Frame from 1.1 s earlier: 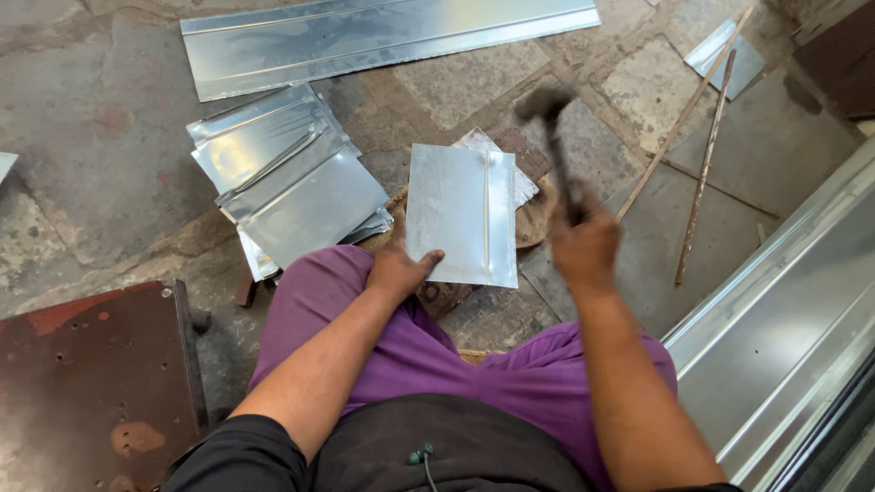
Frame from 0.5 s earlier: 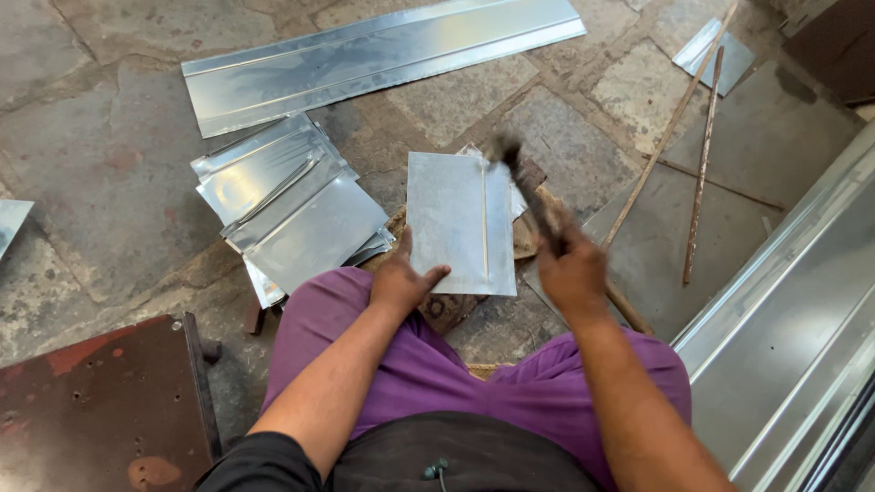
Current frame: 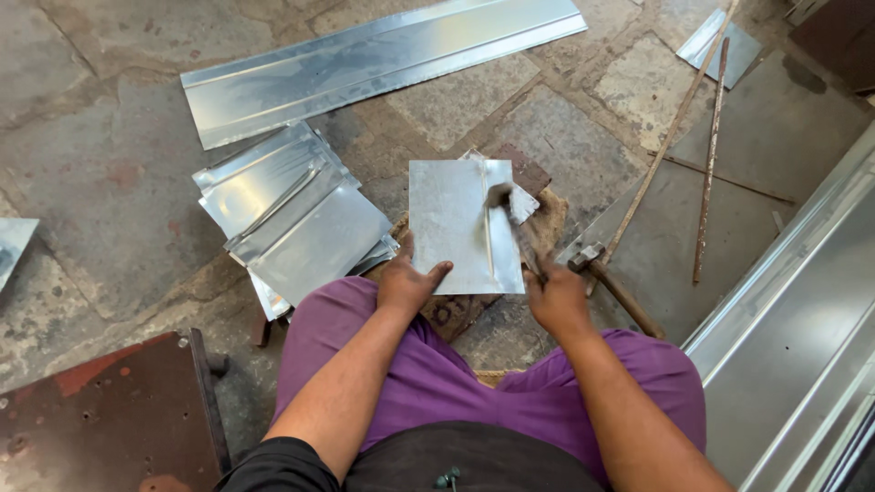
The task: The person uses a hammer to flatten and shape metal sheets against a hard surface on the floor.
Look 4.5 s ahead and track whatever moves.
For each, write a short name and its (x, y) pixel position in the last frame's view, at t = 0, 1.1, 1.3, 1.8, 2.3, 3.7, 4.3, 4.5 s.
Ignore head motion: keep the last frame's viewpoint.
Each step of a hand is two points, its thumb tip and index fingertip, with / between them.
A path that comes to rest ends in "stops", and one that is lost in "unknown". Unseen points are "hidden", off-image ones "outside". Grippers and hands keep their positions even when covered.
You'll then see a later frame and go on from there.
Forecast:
dark metal-handled hammer: (517, 235) (755, 206) (497, 239) (576, 246) (691, 208) (583, 322) (570, 331) (575, 329)
small rectangular metal sheet with a ridge: (463, 227) (450, 219) (446, 215) (448, 217) (447, 217) (437, 223) (477, 185) (451, 222)
left hand: (451, 266)/(402, 232) (426, 248)/(397, 231) (421, 248)/(401, 236) (410, 245)/(402, 252) (407, 245)/(398, 250) (413, 257)/(410, 255) (395, 206)/(392, 201) (373, 214)/(360, 204)
right hand: (539, 253)/(551, 237) (616, 250)/(632, 233) (516, 268)/(527, 240) (546, 270)/(554, 251) (601, 263)/(607, 253) (575, 325)/(575, 333) (564, 330)/(564, 335) (567, 328)/(569, 335)

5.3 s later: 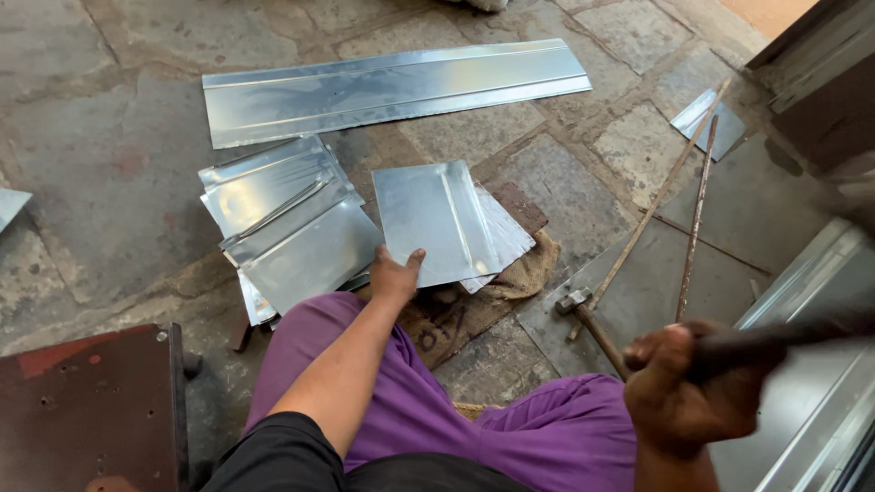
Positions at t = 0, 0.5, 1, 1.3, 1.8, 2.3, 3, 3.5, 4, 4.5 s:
dark metal-handled hammer: (793, 338) (545, 254) (504, 270) (681, 239) (600, 207) (524, 246) (550, 229) (512, 252) (500, 260) (554, 238)
small rectangular metal sheet with a ridge: (435, 224) (438, 223) (444, 224) (446, 229) (447, 231) (449, 237) (451, 246) (451, 253) stops
left hand: (420, 251)/(389, 248) (425, 249)/(395, 245) (429, 253)/(397, 245) (430, 255)/(397, 247) (429, 260)/(398, 251) (430, 264)/(397, 252) (432, 272)/(386, 253) (433, 276)/(387, 259) (433, 281)/(389, 264) (434, 285)/(387, 265)
right hand: (669, 334)/(679, 327) (544, 310)/(561, 282) (516, 312)/(526, 290) (590, 295)/(599, 286) (572, 283)/(587, 266) (525, 296)/(539, 271) (550, 289)/(566, 264) (524, 294)/(539, 272) (515, 289)/(525, 268) (535, 278)/(542, 260)

